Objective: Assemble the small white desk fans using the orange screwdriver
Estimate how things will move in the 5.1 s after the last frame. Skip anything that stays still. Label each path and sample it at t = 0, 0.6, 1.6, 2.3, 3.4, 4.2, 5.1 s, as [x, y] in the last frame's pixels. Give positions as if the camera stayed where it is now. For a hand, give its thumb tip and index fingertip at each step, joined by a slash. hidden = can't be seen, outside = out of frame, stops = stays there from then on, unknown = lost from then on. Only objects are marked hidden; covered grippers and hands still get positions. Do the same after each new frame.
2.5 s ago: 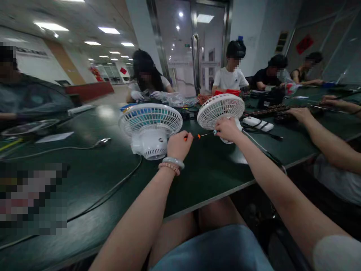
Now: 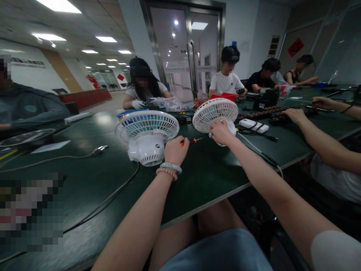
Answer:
left hand: [187, 139]/[186, 143] [187, 139]/[186, 144] [189, 139]/[187, 143] [186, 136]/[179, 132] [185, 136]/[183, 138] [181, 142]/[181, 133] [181, 139]/[178, 131]

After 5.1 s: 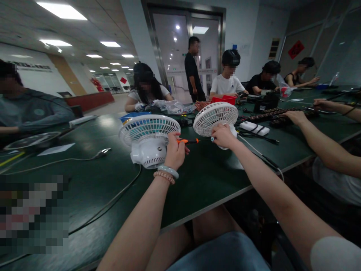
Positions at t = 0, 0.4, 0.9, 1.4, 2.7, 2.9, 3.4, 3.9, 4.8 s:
left hand: [183, 143]/[180, 135] [183, 141]/[181, 136] [185, 141]/[185, 141] [185, 142]/[185, 141] unknown

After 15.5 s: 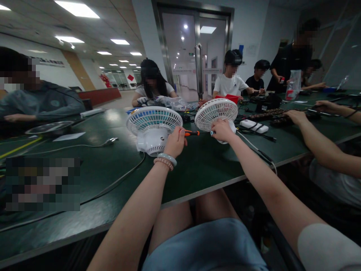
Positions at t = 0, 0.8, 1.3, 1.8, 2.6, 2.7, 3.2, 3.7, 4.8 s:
left hand: [184, 131]/[186, 133] [186, 135]/[186, 129] [187, 133]/[186, 132] [187, 134]/[187, 132] [188, 134]/[187, 133] [188, 134]/[187, 133] [189, 137]/[187, 133] [189, 137]/[187, 133] [186, 132]/[186, 132]

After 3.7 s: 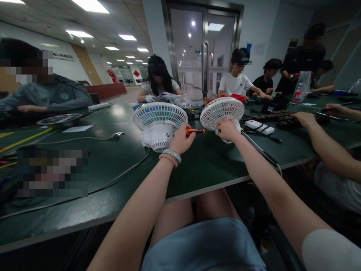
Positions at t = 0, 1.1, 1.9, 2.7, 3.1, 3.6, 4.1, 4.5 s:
orange and black screwdriver: [200, 132] [200, 131] [200, 134] [196, 140] [193, 142] [186, 143] [180, 144] [180, 144]
left hand: [194, 134]/[192, 130] [191, 129]/[191, 129] [192, 132]/[192, 131] [197, 146]/[194, 147] [194, 146]/[191, 144] [192, 144]/[188, 138] [220, 137]/[218, 130] [217, 138]/[215, 133]
right hand: [217, 133]/[217, 132] [216, 134]/[218, 132] [215, 132]/[217, 132] [216, 129]/[217, 132] [218, 125]/[217, 127] [236, 123]/[241, 125] [234, 120]/[242, 124] [230, 120]/[235, 127]

